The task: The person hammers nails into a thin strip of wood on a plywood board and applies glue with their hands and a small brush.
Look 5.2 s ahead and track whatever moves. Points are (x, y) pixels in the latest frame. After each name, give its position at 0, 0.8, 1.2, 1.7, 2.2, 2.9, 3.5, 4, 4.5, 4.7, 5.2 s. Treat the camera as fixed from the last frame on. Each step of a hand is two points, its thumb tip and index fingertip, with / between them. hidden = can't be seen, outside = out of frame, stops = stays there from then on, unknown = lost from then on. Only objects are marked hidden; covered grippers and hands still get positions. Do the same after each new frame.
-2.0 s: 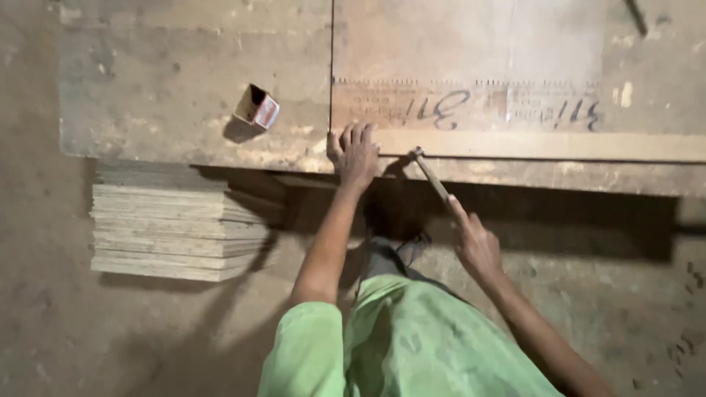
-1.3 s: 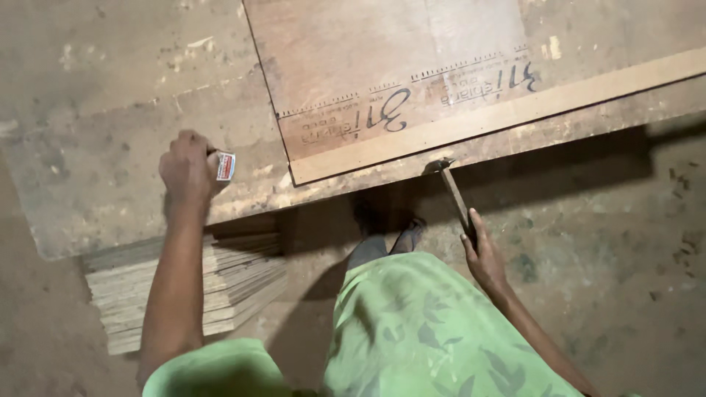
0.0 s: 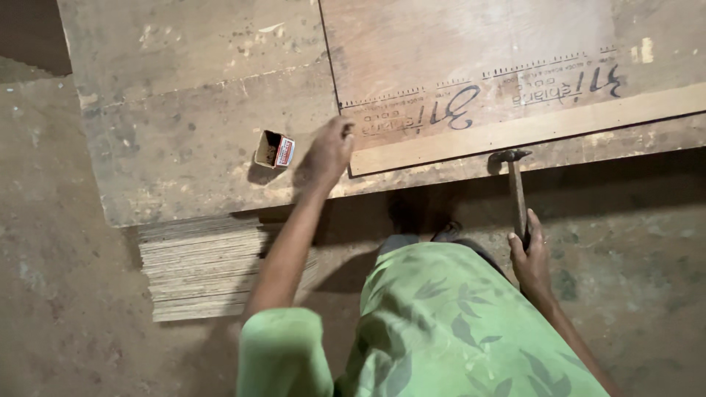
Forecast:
wooden-handled hammer: (518, 200) (501, 176) (434, 172) (435, 165) (437, 153) (431, 176) (458, 205) (509, 217) (509, 215) (509, 209) (475, 183)
small nail: hidden hidden hidden hidden hidden hidden hidden (384, 138) (429, 139) (441, 139) (439, 138)
left hand: (345, 137)/(347, 128) (391, 147)/(390, 142) (386, 151)/(389, 143) (381, 146)/(383, 136) (270, 149)/(272, 137) (267, 140)/(265, 136) (368, 133)/(365, 119) (375, 138)/(387, 130) (429, 141)/(430, 141) (444, 139)/(444, 136) (435, 140)/(439, 131)
right hand: (511, 235)/(530, 211) (497, 217)/(520, 185) (454, 207)/(450, 177) (455, 204)/(454, 175) (455, 201)/(461, 177) (447, 209)/(444, 178) (471, 246)/(473, 214) (505, 251)/(526, 229) (505, 246)/(528, 221) (504, 241)/(529, 217) (486, 223)/(492, 191)

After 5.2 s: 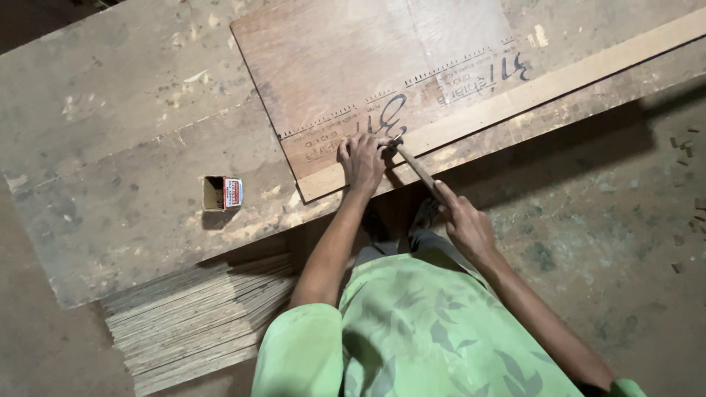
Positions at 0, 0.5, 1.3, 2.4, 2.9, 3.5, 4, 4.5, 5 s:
wooden-handled hammer: (426, 180) (427, 164) (422, 179) (497, 56) stops
left hand: (381, 149)/(383, 140) (384, 148)/(383, 141) (362, 145)/(352, 123) (361, 114)/(342, 102) (358, 120)/(341, 105) (357, 119)/(342, 105) (357, 119)/(341, 106) (357, 118)/(342, 104) (362, 110)/(346, 96)
right hand: (443, 214)/(441, 183) (444, 204)/(446, 173) (446, 217)/(437, 185) outside outside outside outside outside outside

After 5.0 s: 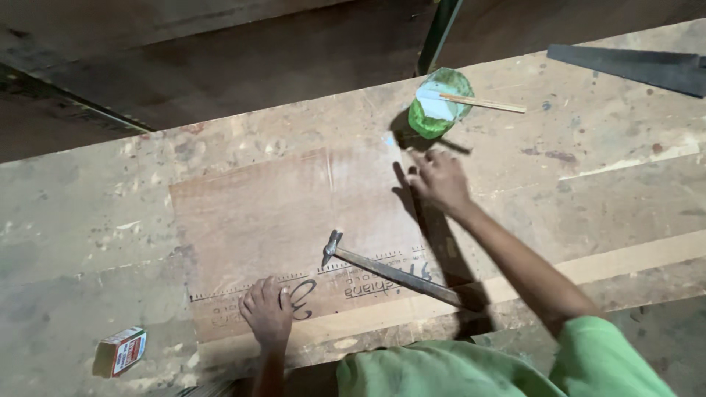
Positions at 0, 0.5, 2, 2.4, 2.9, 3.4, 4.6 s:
wooden-handled hammer: (399, 277) (399, 277) (399, 277) (399, 277) (399, 277) (399, 277) (401, 247)
small open cardboard nail box: (120, 353) (120, 353) (120, 353) (120, 353) (120, 353) (120, 353) (160, 326)
left hand: (285, 290)/(270, 277) (285, 291)/(271, 278) (284, 293)/(269, 281) (286, 295)/(270, 282) (284, 293)/(269, 281) (283, 295)/(268, 281) (151, 330)/(149, 325)
right hand: (410, 178)/(412, 149) (392, 172)/(390, 143) (392, 176)/(401, 142) (376, 180)/(384, 149) (364, 180)/(371, 148) (382, 165)/(398, 135) (426, 250)/(434, 239)

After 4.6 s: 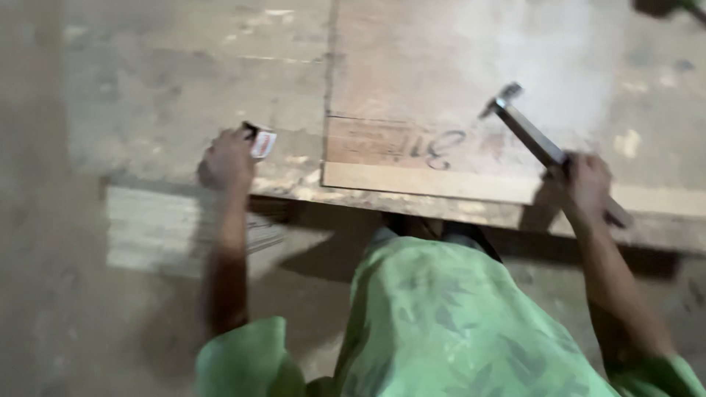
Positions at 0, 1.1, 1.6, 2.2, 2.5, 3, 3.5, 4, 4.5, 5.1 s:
wooden-handled hammer: (548, 154) (526, 244) (522, 247) (522, 247) (518, 248) (523, 259) (539, 271) (546, 276) (553, 248) (526, 224)
small open cardboard nail box: (258, 141) (270, 154) (273, 150) (277, 151) (278, 153) (283, 153) (272, 136) stops
small nail: hidden hidden hidden hidden hidden hidden (397, 164) (465, 177) (481, 177) (475, 178)
left hand: (247, 142)/(245, 136) (263, 155)/(257, 144) (267, 159)/(263, 142) (270, 152)/(270, 140) (270, 151)/(270, 142) (278, 137)/(274, 133) (396, 163)/(400, 160) (465, 178)/(467, 172) (482, 181)/(481, 176) (472, 179)/(475, 172)
right hand: (553, 170)/(570, 161) (516, 269)/(524, 262) (512, 273)/(518, 267) (511, 276)/(517, 270) (509, 275)/(516, 269) (513, 284)/(519, 277) (531, 301)/(535, 295) (537, 304)/(541, 300) (547, 276)/(566, 253) (527, 256)/(538, 224)

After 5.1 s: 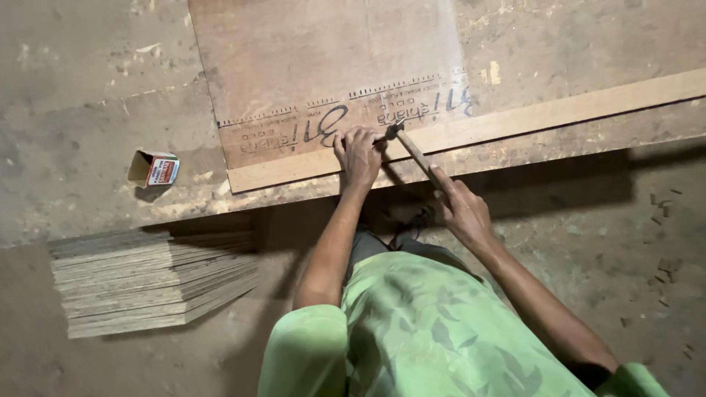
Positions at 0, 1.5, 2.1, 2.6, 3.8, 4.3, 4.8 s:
wooden-handled hammer: (426, 167) (439, 166) (451, 191) (439, 201) (514, 204) (506, 154) (531, 147)
left hand: (378, 142)/(379, 134) (311, 141)/(299, 122) (174, 175)/(165, 162) (172, 186)/(159, 172) (432, 123)/(433, 117) (436, 120)/(435, 114) (425, 114)/(424, 97)
right hand: (440, 196)/(435, 163) (456, 205)/(453, 169) (442, 211)/(459, 183) (429, 214)/(448, 187) (502, 218)/(529, 191) (510, 189)/(521, 157) (525, 183)/(544, 149)

